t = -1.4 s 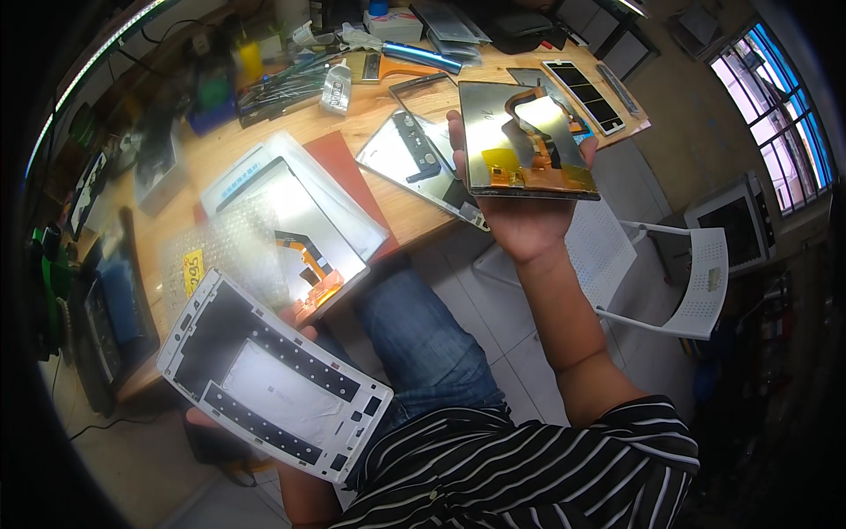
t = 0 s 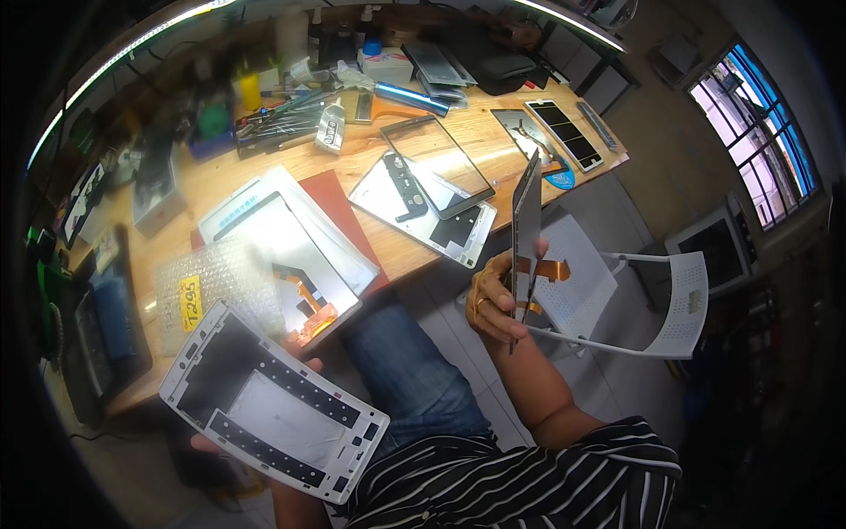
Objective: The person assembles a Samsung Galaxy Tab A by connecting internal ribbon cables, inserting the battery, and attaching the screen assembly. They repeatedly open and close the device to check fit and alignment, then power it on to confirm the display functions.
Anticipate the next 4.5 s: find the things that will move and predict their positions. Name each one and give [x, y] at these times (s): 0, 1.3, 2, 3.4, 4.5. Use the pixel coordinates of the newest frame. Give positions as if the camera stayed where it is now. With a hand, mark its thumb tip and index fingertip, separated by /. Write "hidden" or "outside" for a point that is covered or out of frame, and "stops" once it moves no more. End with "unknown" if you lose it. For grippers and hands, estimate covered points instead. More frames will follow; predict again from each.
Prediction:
white tablet chassis with battery: [274, 401] [275, 400] [258, 434] [346, 375] [318, 308]
white-bezel tablet screen: [527, 249] [486, 233] [444, 185] [433, 178] [433, 178]
black tablet screen with ribbon cable: [288, 271] [288, 271] [288, 271] [376, 222] [440, 206]
left hand: [189, 436]/[236, 335] [190, 438]/[240, 332] [179, 469]/[218, 365] [242, 365]/[353, 299] [189, 340]/[307, 217]
right hand: [553, 243]/[533, 260] [577, 236]/[472, 221] [445, 203]/[475, 159] [503, 239]/[394, 242] [491, 284]/[444, 177]

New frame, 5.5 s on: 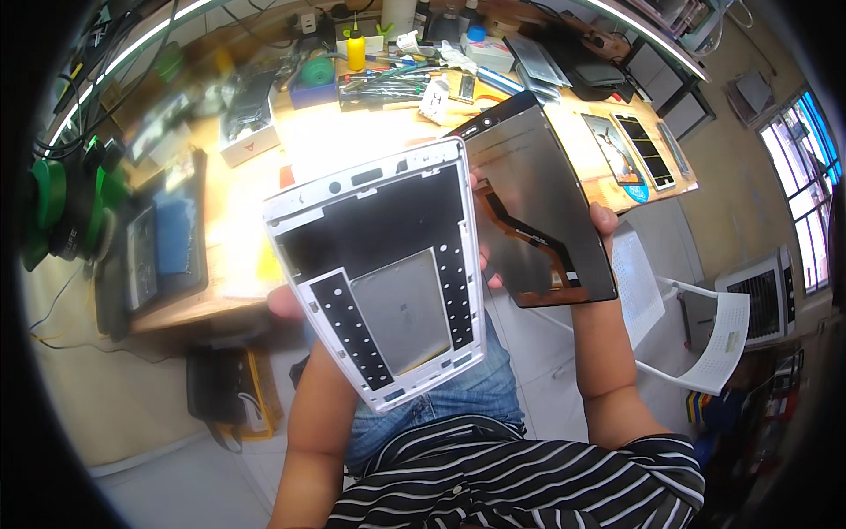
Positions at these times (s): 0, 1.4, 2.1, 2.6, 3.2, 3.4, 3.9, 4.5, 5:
white tablet chassis with battery: [387, 275] [381, 307] [396, 277] [418, 263] [383, 255] [387, 264] [434, 257] [428, 251] [426, 244]
black tablet screen with ribbon cable: [538, 205] [550, 212] [565, 201] [484, 237] [427, 246] [426, 246] [468, 244] [458, 241] [453, 237]
left hand: [247, 286]/[445, 180] [238, 330]/[413, 221] [292, 312]/[405, 220] [329, 267]/[449, 199] [373, 281]/[418, 207] [384, 286]/[419, 211] [398, 268]/[430, 198] [371, 222]/[419, 183] [384, 217]/[416, 182]
right hand: [609, 203]/[484, 189] [620, 191]/[514, 194] [637, 194]/[524, 178] [496, 317]/[497, 207] [441, 325]/[475, 212] [437, 328]/[471, 216] [478, 286]/[478, 211] [467, 275]/[471, 204] [462, 277]/[472, 203]

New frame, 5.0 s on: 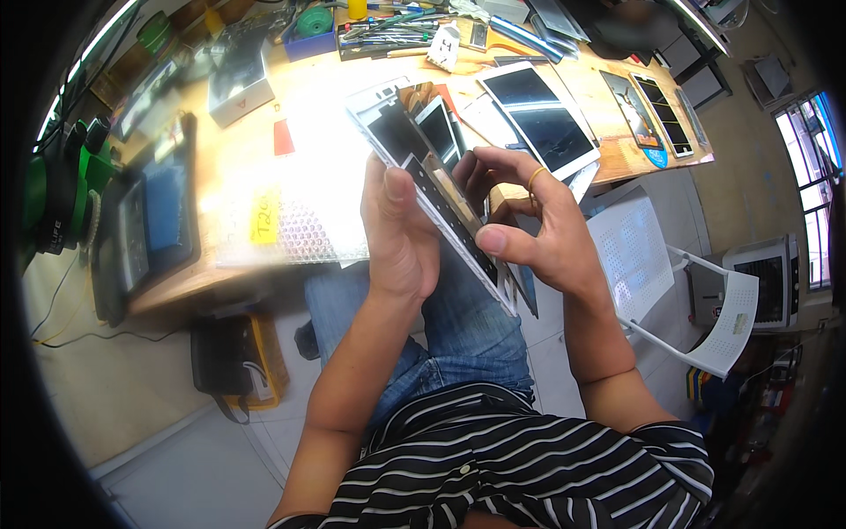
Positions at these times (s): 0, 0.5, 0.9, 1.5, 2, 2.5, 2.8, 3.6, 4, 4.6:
white tablet chassis with battery: [434, 201] [439, 200] [497, 174] [544, 173] [525, 185] [522, 184] [514, 187] [532, 154] [543, 153] [550, 177]
left hand: [383, 168]/[421, 131] [410, 170]/[414, 127] [515, 142]/[448, 108] [501, 140]/[486, 128] [483, 149]/[472, 135] [458, 148]/[450, 153] [450, 142]/[439, 148] [470, 150]/[433, 108] [489, 205]/[466, 171] [476, 183]/[472, 129]
right hand: [476, 240]/[485, 156] [464, 245]/[475, 153] [525, 219]/[495, 146] [635, 167]/[525, 133] [606, 211]/[496, 161] [601, 155]/[475, 156] [588, 155]/[468, 160] [621, 133]/[505, 106] [633, 144]/[508, 110] [636, 242]/[525, 124]

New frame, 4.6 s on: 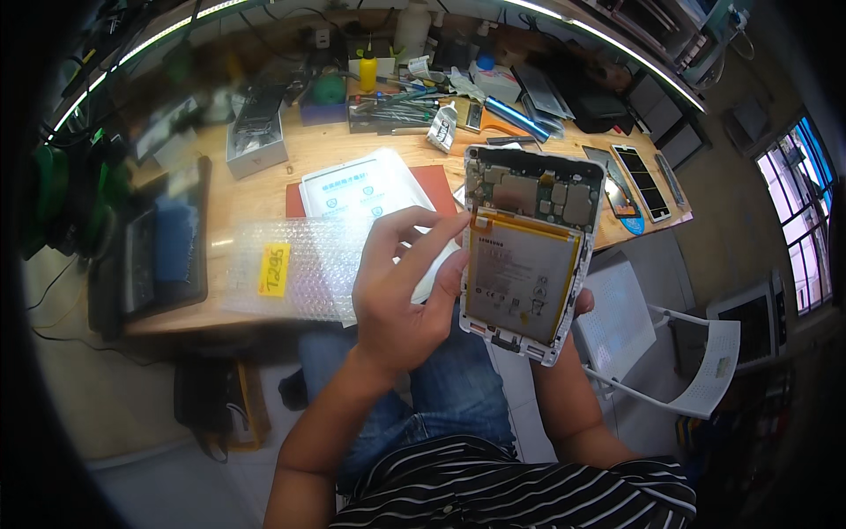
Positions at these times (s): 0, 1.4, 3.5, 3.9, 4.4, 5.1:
white tablet chassis with battery: [527, 254] [360, 320] [441, 266] [487, 242] [482, 246] [458, 254]
black tablet screen with ribbon cable: hidden [386, 302] [446, 259] hidden hidden hidden
left hand: [465, 259]/[463, 216] [319, 334]/[387, 207] [403, 259]/[386, 220] [420, 266]/[432, 243] [438, 282]/[438, 255] [411, 267]/[395, 235]
right hand: [601, 305]/[509, 207] [483, 394]/[488, 297] [478, 345]/[485, 283] [573, 300]/[545, 263] [569, 304]/[542, 265] [547, 317]/[530, 275]

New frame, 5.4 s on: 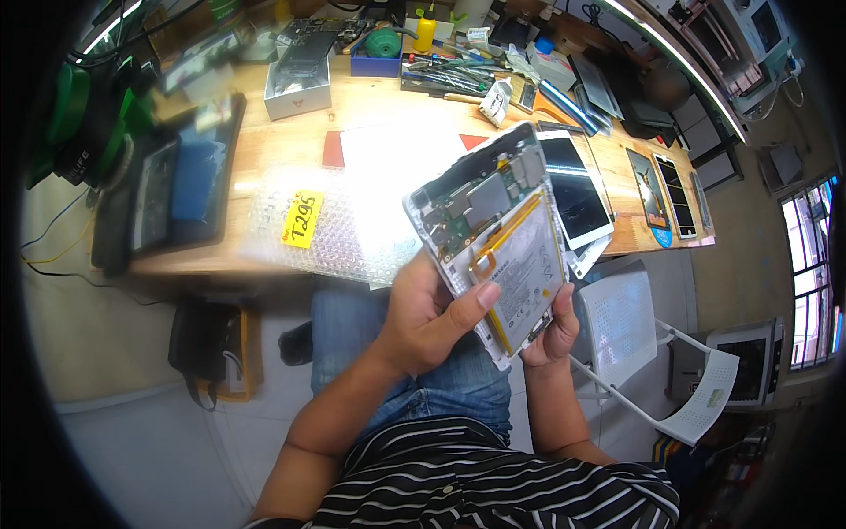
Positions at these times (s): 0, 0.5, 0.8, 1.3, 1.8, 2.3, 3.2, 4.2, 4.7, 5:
white tablet chassis with battery: [493, 242] [443, 265] [445, 285] [448, 292] [460, 296] [470, 300] [469, 298] [467, 301] [473, 307] [461, 311]
left hand: [479, 279]/[459, 205] [440, 338]/[481, 209] [433, 342]/[471, 216] [443, 368]/[479, 238] [464, 369]/[483, 240] [477, 383]/[474, 228] [497, 372]/[478, 230] [505, 356]/[483, 238] [508, 366]/[487, 244] [491, 358]/[483, 254]
right hand: [569, 287]/[536, 256] [505, 307]/[486, 278] [508, 298]/[508, 272] [477, 299]/[458, 264] [487, 294]/[470, 266] [492, 299]/[481, 268] [489, 300]/[476, 271] [491, 303]/[470, 272] [500, 312]/[482, 282] [497, 310]/[473, 282]

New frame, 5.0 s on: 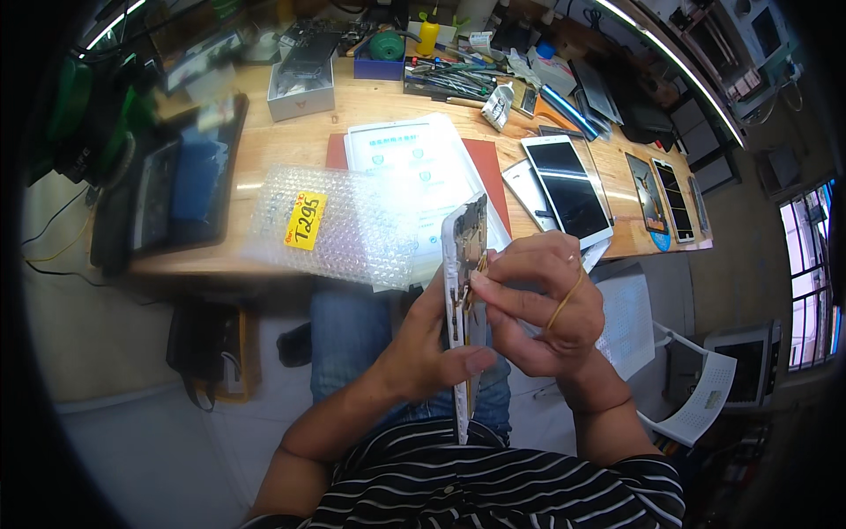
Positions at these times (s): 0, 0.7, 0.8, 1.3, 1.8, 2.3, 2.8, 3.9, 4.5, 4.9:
white tablet chassis with battery: [464, 313] [463, 283] [463, 285] [466, 288] [460, 286] [470, 283] [473, 295] [498, 295] [497, 287] [497, 279]
left hand: [495, 361]/[485, 257] [501, 398]/[489, 245] [503, 394]/[492, 250] [498, 361]/[481, 226] [479, 284]/[427, 181] [481, 248]/[443, 179] [497, 279]/[441, 177] [551, 290]/[468, 186] [543, 284]/[468, 175] [511, 278]/[488, 196]
right hand: [500, 312]/[477, 285] [472, 329]/[478, 281] [473, 329]/[479, 284] [480, 330]/[485, 290] [481, 324]/[485, 288] [501, 319]/[508, 287] [508, 326]/[519, 309] [531, 365]/[545, 338] [546, 344]/[551, 331] [540, 342]/[546, 324]

